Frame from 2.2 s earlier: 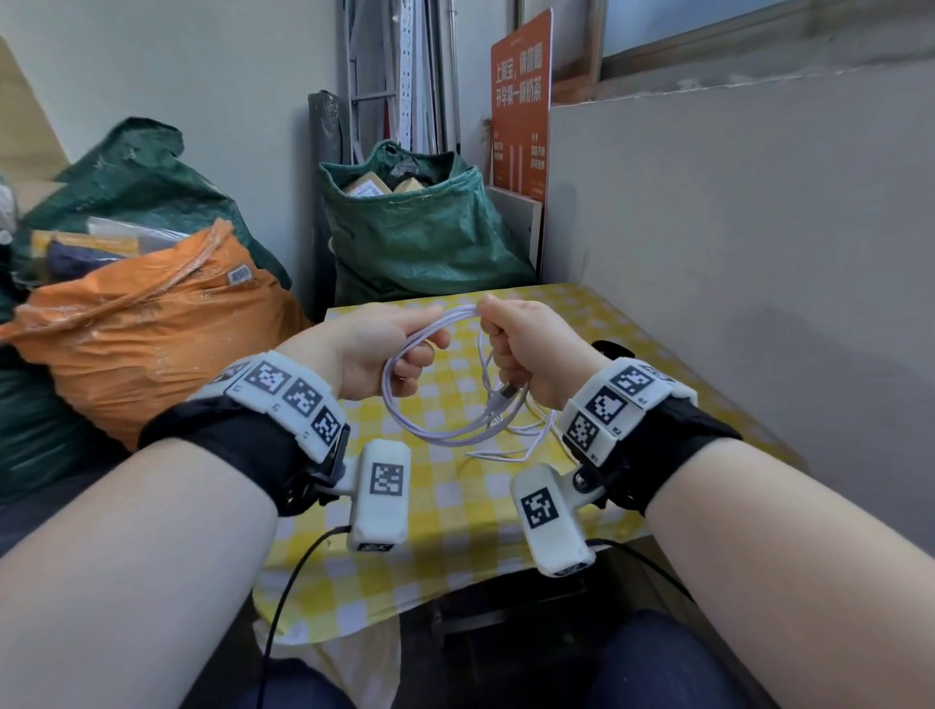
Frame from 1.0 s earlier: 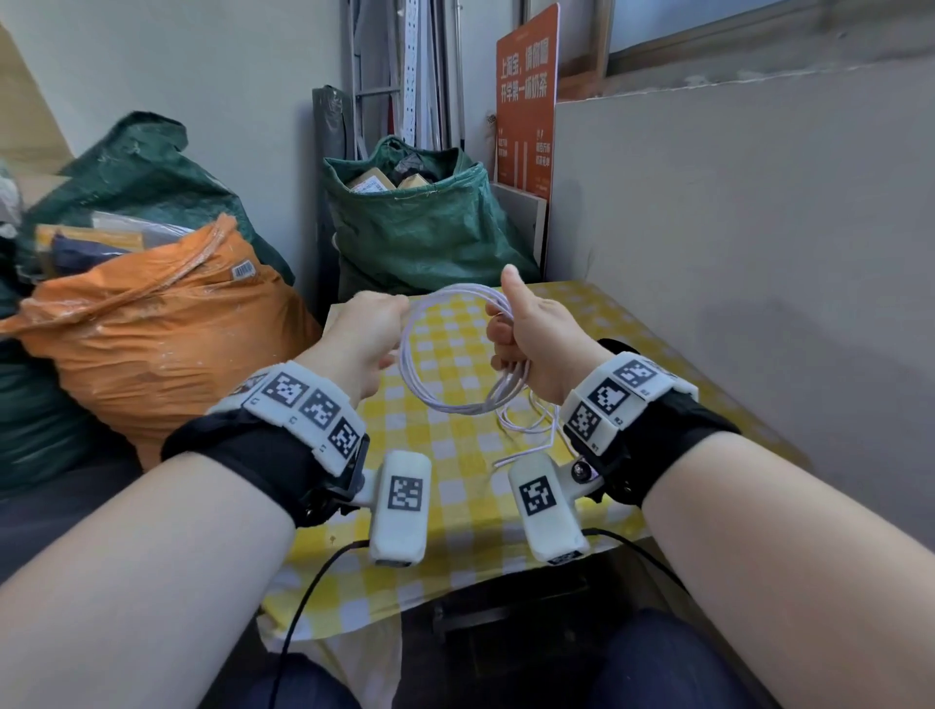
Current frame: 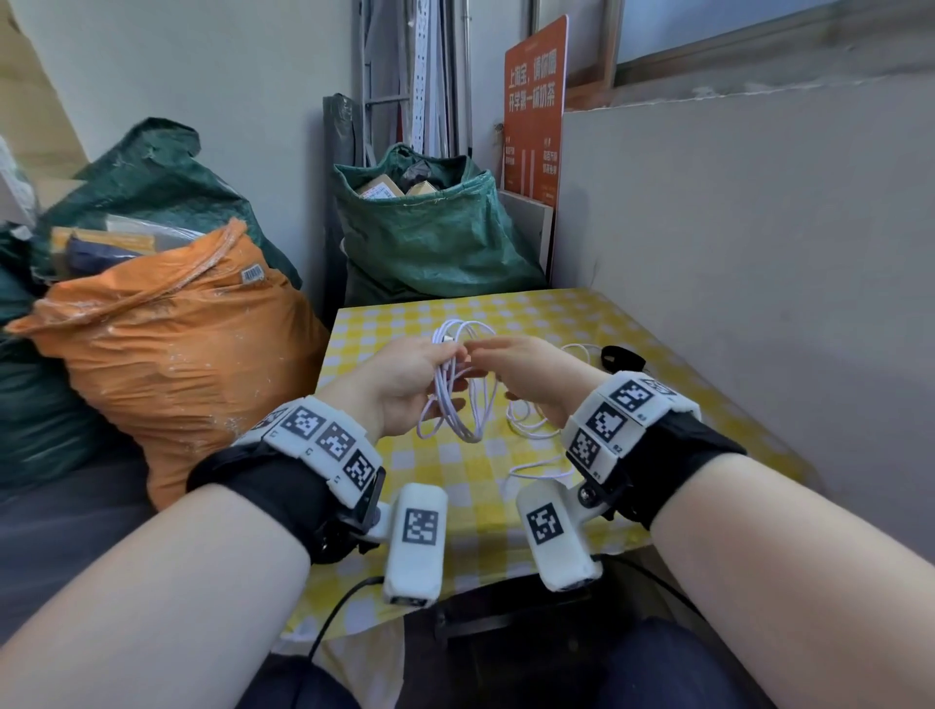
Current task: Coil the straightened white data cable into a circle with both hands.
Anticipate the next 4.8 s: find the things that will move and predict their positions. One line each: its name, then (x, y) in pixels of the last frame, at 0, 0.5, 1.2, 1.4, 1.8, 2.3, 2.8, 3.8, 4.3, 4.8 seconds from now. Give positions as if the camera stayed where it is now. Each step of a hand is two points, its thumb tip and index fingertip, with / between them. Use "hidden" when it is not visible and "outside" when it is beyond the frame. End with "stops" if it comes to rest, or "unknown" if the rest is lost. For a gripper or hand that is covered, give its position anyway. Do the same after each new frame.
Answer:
white data cable: (462, 380) (384, 345) (347, 350) (363, 364) (414, 382) (434, 392) (447, 400) (441, 397) (432, 362) (415, 351)
left hand: (457, 344)/(474, 360) (325, 311)/(322, 316) (276, 284)/(269, 294) (326, 283)/(326, 298) (397, 302)/(423, 334) (405, 326)/(402, 352) (420, 371)/(421, 383) (397, 359)/(403, 376) (381, 333)/(391, 347) (357, 323)/(367, 335)
right hand: (470, 355)/(460, 362) (507, 337)/(515, 351) (594, 300)/(604, 341) (529, 316)/(520, 323) (410, 342)/(406, 365) (421, 365)/(430, 399) (477, 355)/(475, 374) (477, 367)/(482, 362) (422, 417)/(423, 421) (464, 391)/(471, 392)

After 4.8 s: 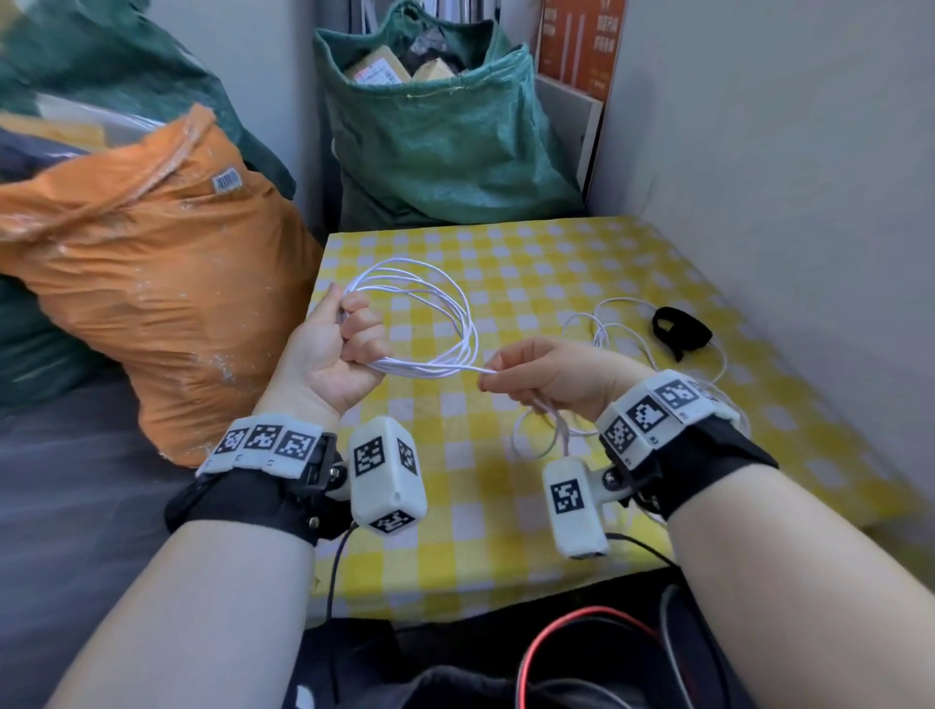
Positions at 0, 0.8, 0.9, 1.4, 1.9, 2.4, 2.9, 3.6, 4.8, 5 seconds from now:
white data cable: (416, 329) (389, 305) (411, 313) (465, 327) (377, 304) (388, 300) (469, 319) (467, 321) (476, 311) (478, 320)
left hand: (339, 282)/(349, 308) (320, 230)/(331, 262) (368, 237)/(372, 269) (467, 288)/(465, 302) (345, 266)/(350, 273) (349, 249)/(356, 260) (439, 253)/(440, 272) (451, 247)/(454, 273) (422, 240)/(436, 279) (427, 244)/(427, 286)
right hand: (481, 386)/(491, 390) (554, 331)/(551, 350) (539, 313)/(531, 332) (466, 291)/(450, 303) (531, 294)/(555, 299) (516, 335)/(526, 368) (480, 261)/(466, 277) (489, 287)/(467, 263) (504, 230)/(508, 268) (505, 236)/(490, 281)

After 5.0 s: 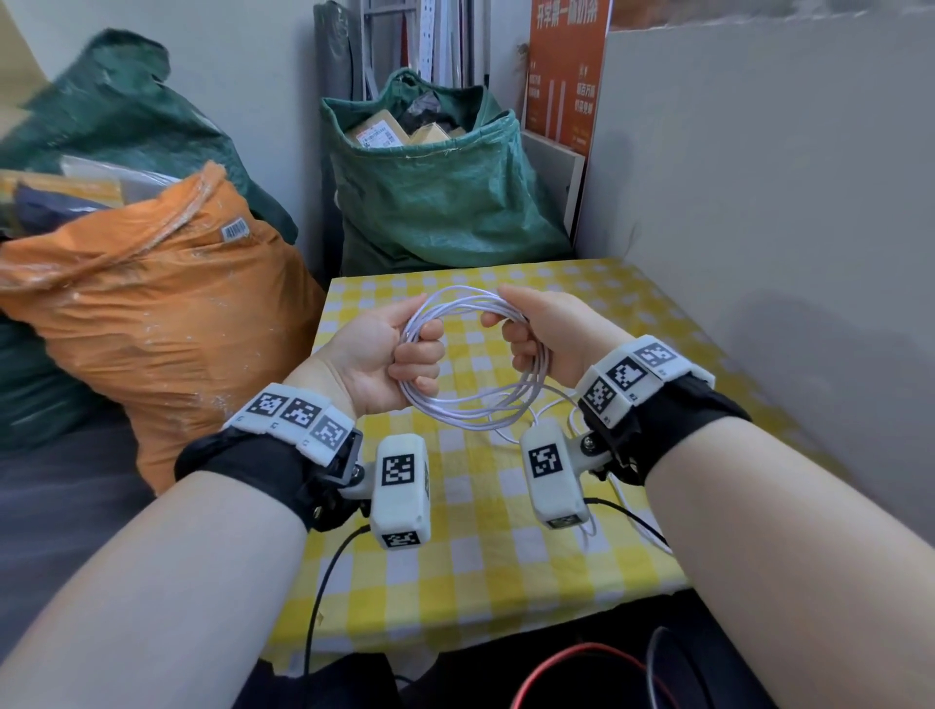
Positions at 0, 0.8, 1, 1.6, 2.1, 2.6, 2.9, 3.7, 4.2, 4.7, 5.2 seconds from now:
white data cable: (473, 360) (437, 321) (426, 314) (464, 343) (474, 344) (479, 341) (482, 340) (488, 361) (488, 359) (484, 348) (492, 330)
left hand: (426, 292)/(426, 330) (378, 269)/(389, 294) (360, 271)/(372, 292) (417, 275)/(413, 305) (422, 290)/(432, 320) (432, 274)/(444, 312) (434, 272)/(446, 307) (463, 284)/(460, 315) (461, 270)/(443, 314) (451, 270)/(429, 314) (437, 257)/(428, 305)
right hand: (496, 283)/(484, 325) (495, 331)/(504, 367) (492, 343)/(513, 369) (482, 316)/(483, 336) (519, 272)/(532, 305) (504, 272)/(541, 300) (500, 275)/(534, 305) (488, 256)/(495, 320) (480, 254)/(488, 311) (500, 270)/(536, 301) (549, 258)/(544, 300)

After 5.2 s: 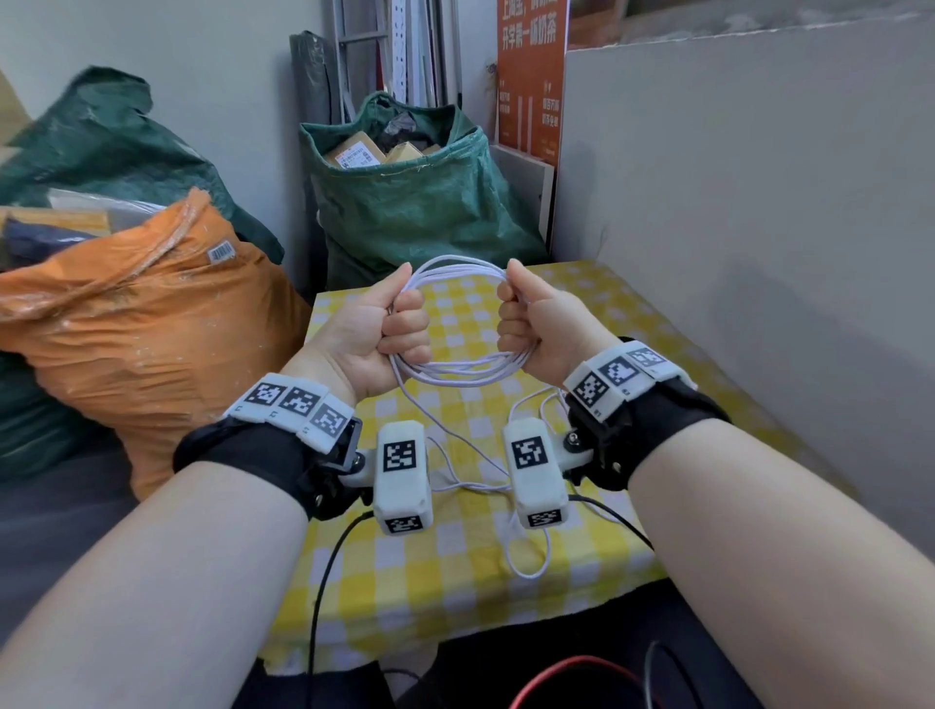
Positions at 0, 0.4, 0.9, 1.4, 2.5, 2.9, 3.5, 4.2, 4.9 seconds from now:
white data cable: (460, 326) (420, 316) (337, 282) (319, 345) (342, 384) (387, 409) (391, 383) (348, 322) (289, 351)
left hand: (407, 263)/(398, 305) (349, 255)/(339, 299) (219, 206)/(190, 273) (218, 240)/(177, 321) (318, 302)/(326, 340) (340, 319)/(308, 374) (316, 294)/(314, 357) (253, 262)/(253, 311) (205, 274)/(206, 325)
right hand: (509, 258)/(506, 296) (443, 429)/(437, 425) (354, 515)/(348, 493) (485, 365)/(517, 396) (313, 393)/(329, 401) (386, 361)/(396, 357) (440, 307)/(450, 350) (330, 461)/(320, 459) (499, 367)/(499, 379)

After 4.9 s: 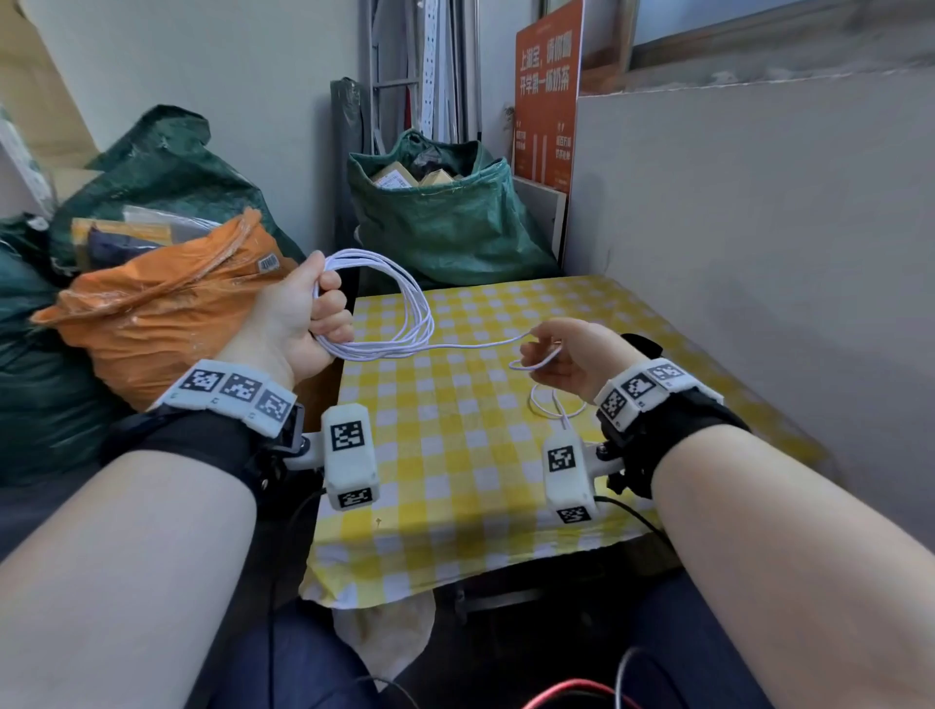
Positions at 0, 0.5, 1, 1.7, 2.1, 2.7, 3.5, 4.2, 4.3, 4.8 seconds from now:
white data cable: (377, 308) (408, 335) (441, 359) (451, 368) (465, 361) (472, 356) (377, 314) (335, 346) (350, 349) (425, 362)
left hand: (319, 250)/(324, 283) (386, 271)/(389, 313) (452, 308)/(464, 344) (453, 313)/(459, 343) (434, 292)/(432, 321) (443, 299)/(438, 331) (316, 265)/(314, 291) (279, 301)/(279, 327) (298, 300)/(299, 328) (417, 315)/(414, 347)
right hand: (532, 331)/(532, 339) (499, 320)/(492, 322) (457, 319)/(451, 313) (448, 320)/(460, 310) (466, 339)/(482, 330) (495, 325)/(498, 327) (491, 377)/(508, 400) (524, 350)/(560, 377) (539, 347)/(557, 374) (455, 333)/(460, 340)

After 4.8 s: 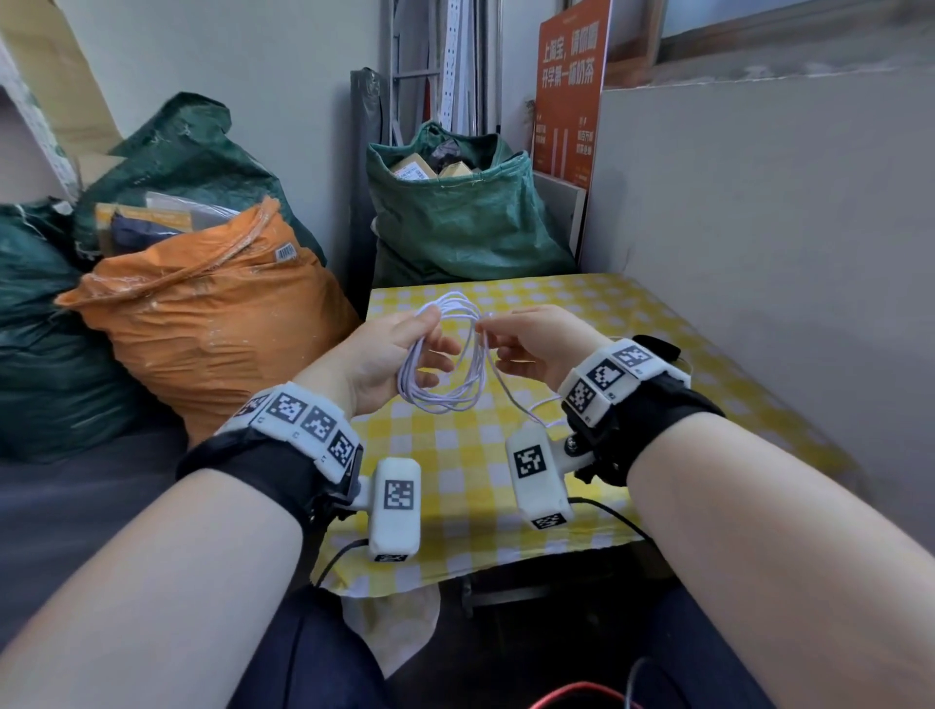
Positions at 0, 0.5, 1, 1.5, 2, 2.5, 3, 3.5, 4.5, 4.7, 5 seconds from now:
white data cable: (444, 355) (466, 354) (475, 364) (466, 356) (412, 301) (345, 337) (424, 360) (370, 345) (423, 360) (438, 363) (434, 358)
left hand: (438, 307)/(435, 339) (445, 293)/(445, 320) (452, 303)/(458, 330) (440, 293)/(441, 320) (352, 252)/(361, 273) (286, 292)/(300, 312) (425, 295)/(421, 323) (363, 290)/(370, 305) (409, 296)/(410, 326) (432, 287)/(434, 324) (419, 295)/(423, 322)
right hand: (475, 327)/(480, 334) (476, 309)/(494, 312) (480, 312)/(496, 310) (484, 309)/(505, 305) (448, 380)/(451, 409) (518, 341)/(543, 375) (449, 343)/(447, 347) (532, 382)/(530, 386) (468, 318)/(451, 332) (443, 330)/(434, 350) (442, 350)/(444, 393)

